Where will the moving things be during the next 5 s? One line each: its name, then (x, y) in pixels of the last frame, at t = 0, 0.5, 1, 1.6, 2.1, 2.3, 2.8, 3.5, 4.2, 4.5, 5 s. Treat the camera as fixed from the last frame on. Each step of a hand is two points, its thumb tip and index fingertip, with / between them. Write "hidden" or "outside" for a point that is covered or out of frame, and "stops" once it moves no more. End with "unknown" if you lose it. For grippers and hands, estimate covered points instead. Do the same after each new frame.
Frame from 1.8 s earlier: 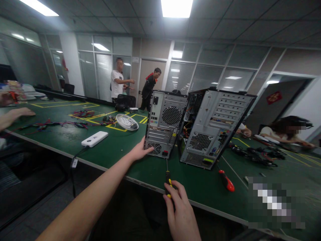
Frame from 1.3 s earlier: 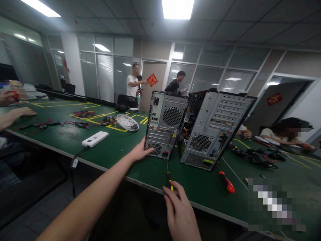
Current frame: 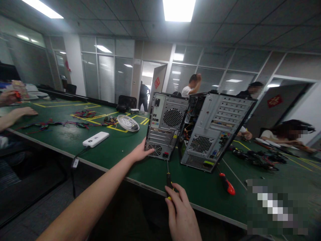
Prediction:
right hand: (170, 197)/(164, 188) (170, 197)/(165, 188) (168, 196)/(165, 188) (169, 196)/(165, 188) (169, 196)/(165, 187) (169, 196)/(166, 188) (169, 195)/(166, 188) (168, 196)/(166, 188) (168, 195)/(165, 187) (170, 191)/(170, 180) (171, 187)/(171, 179)

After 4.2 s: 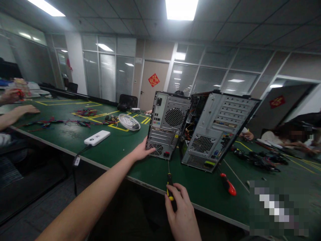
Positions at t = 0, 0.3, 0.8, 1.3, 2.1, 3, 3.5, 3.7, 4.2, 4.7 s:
right hand: (169, 195)/(166, 186) (171, 191)/(170, 180) (172, 186)/(172, 178) (172, 185)/(173, 177) (172, 183)/(172, 177) (171, 182)/(170, 180) (173, 180)/(173, 179) (173, 182)/(173, 179) stops

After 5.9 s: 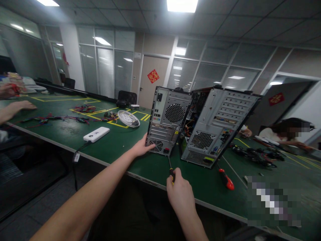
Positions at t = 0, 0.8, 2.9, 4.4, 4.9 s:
black and yellow screwdriver: (172, 173) (173, 173) (169, 178) (163, 181) (160, 180)
left hand: (155, 145)/(150, 131) (154, 145)/(150, 132) (155, 145)/(148, 131) (148, 150)/(147, 150) (150, 152)/(149, 151)
right hand: (172, 176)/(172, 174) (172, 176)/(172, 174) (168, 180)/(169, 181) (163, 187)/(162, 183) (160, 187)/(158, 182)

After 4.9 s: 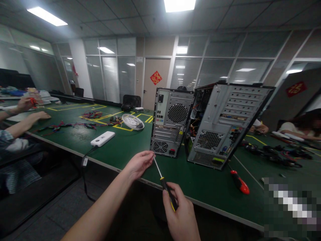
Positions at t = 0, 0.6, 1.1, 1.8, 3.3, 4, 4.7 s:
black and yellow screwdriver: (165, 184) (161, 183) (155, 181) (153, 176) (152, 173) (151, 175) (148, 174)
right hand: (165, 191)/(163, 186) (161, 187)/(159, 184) (153, 189)/(151, 175) (150, 181)/(150, 169) (149, 178)/(149, 167) (149, 179)/(149, 168) (147, 189)/(144, 176)

